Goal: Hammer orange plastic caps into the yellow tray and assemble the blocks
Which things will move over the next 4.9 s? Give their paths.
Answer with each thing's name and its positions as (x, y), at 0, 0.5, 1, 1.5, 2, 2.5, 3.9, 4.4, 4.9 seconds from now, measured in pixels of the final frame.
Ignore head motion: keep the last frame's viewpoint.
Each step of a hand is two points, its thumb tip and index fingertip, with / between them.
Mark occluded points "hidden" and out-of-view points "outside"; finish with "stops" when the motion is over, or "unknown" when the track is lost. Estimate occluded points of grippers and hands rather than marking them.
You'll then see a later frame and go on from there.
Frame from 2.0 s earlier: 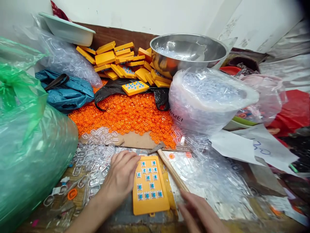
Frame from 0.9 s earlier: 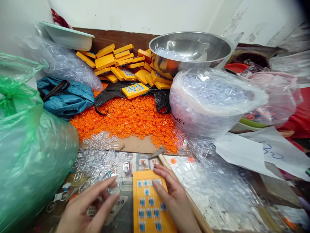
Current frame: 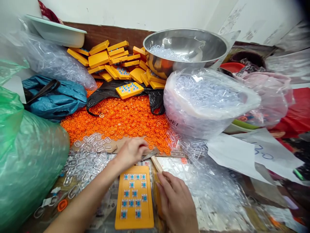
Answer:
wooden-handled hammer: (159, 170) (160, 173) (131, 184) (154, 184) (158, 184) (140, 185) (146, 189) (168, 191) (167, 193)
orange plastic cap: hidden hidden hidden hidden (132, 158) (130, 177) hidden (130, 178) (130, 178)
left hand: (147, 149)/(150, 151) (125, 169)/(131, 158) (121, 176)/(122, 153) (136, 142)/(141, 144) (133, 158)/(139, 151) (128, 178)/(132, 158) (134, 178)/(140, 157) (124, 144)/(128, 144) (134, 159)/(139, 152)
right hand: (162, 184)/(159, 175) (160, 181)/(158, 165) (151, 199)/(135, 178) (160, 192)/(157, 176) (163, 194)/(159, 177) (156, 201)/(143, 180) (162, 203)/(152, 184) (169, 196)/(168, 181) (169, 200)/(166, 185)

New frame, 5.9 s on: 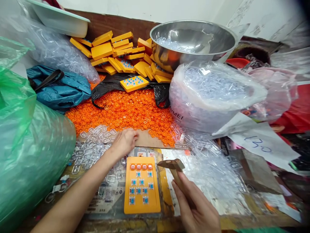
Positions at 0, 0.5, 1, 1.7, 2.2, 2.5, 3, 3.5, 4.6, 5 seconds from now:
wooden-handled hammer: (178, 179) (180, 187) (166, 183) (178, 181) (176, 187) (169, 189) (176, 186) (177, 192) (147, 198) (153, 198)
orange plastic cap: hidden hidden hidden hidden (137, 158) (142, 180) stops
left hand: (135, 136)/(138, 139) (151, 173)/(159, 161) (149, 174)/(153, 160) (128, 132)/(131, 132) (137, 158)/(141, 149) (141, 181)/(146, 166) (131, 156)/(134, 150) (132, 132)/(129, 131) (129, 191)/(134, 168) (129, 190)/(133, 168)
right hand: (177, 187)/(176, 173) (181, 198)/(179, 183) (180, 204)/(173, 185) (176, 190)/(177, 177) (175, 197)/(174, 184) (170, 203)/(167, 191) (175, 197)/(174, 181) (174, 202)/(177, 188) (163, 216)/(149, 196) (164, 216)/(153, 198)

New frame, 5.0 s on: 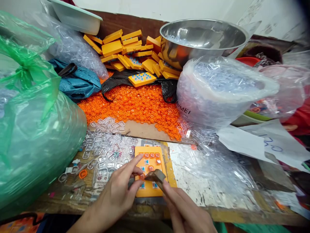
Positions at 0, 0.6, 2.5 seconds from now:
wooden-handled hammer: (161, 183) (186, 188) (189, 189)
left hand: (136, 176)/(142, 155) (128, 122)/(130, 122) (145, 127)/(143, 126)
right hand: (172, 201)/(162, 181) (184, 200)/(184, 186) (186, 196)/(186, 185)

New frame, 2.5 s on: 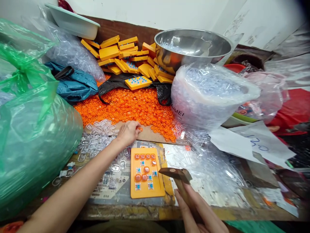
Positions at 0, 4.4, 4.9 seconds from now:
wooden-handled hammer: (182, 188) (155, 195) (159, 193)
orange plastic cap: (139, 129) (150, 176) (150, 176)
left hand: (141, 129)/(139, 128) (129, 184)/(131, 163) (125, 173)/(133, 170)
right hand: (180, 194)/(180, 184) (161, 209)/(155, 192) unknown

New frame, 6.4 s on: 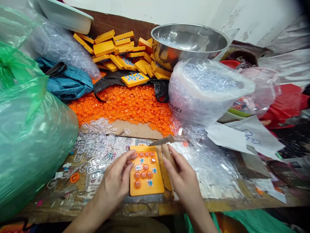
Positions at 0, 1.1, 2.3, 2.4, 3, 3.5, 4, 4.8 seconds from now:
yellow keypad tray: (146, 170) (148, 176) (147, 182) (148, 183) (145, 184) (146, 182) (142, 178) (143, 179)
wooden-handled hammer: (168, 159) (175, 175) stops
long clear plastic cap: hidden hidden (148, 174) (148, 177) (138, 171) stops
long clear plastic cap: hidden hidden hidden hidden hidden (189, 155) (150, 200) (150, 202)
left hand: (129, 163)/(134, 152) (145, 204)/(145, 150) (143, 171)/(141, 160) (144, 174)/(141, 164) (133, 166)/(137, 161) (145, 202)/(140, 163) (152, 207)/(140, 172) (153, 196)/(140, 169)
right hand: (164, 158)/(163, 146) (168, 174)/(169, 170) (154, 176)/(160, 165) (156, 176)/(167, 156) (188, 169)/(181, 162) (191, 162)/(185, 151) (156, 206)/(151, 200) (211, 96)/(221, 84)

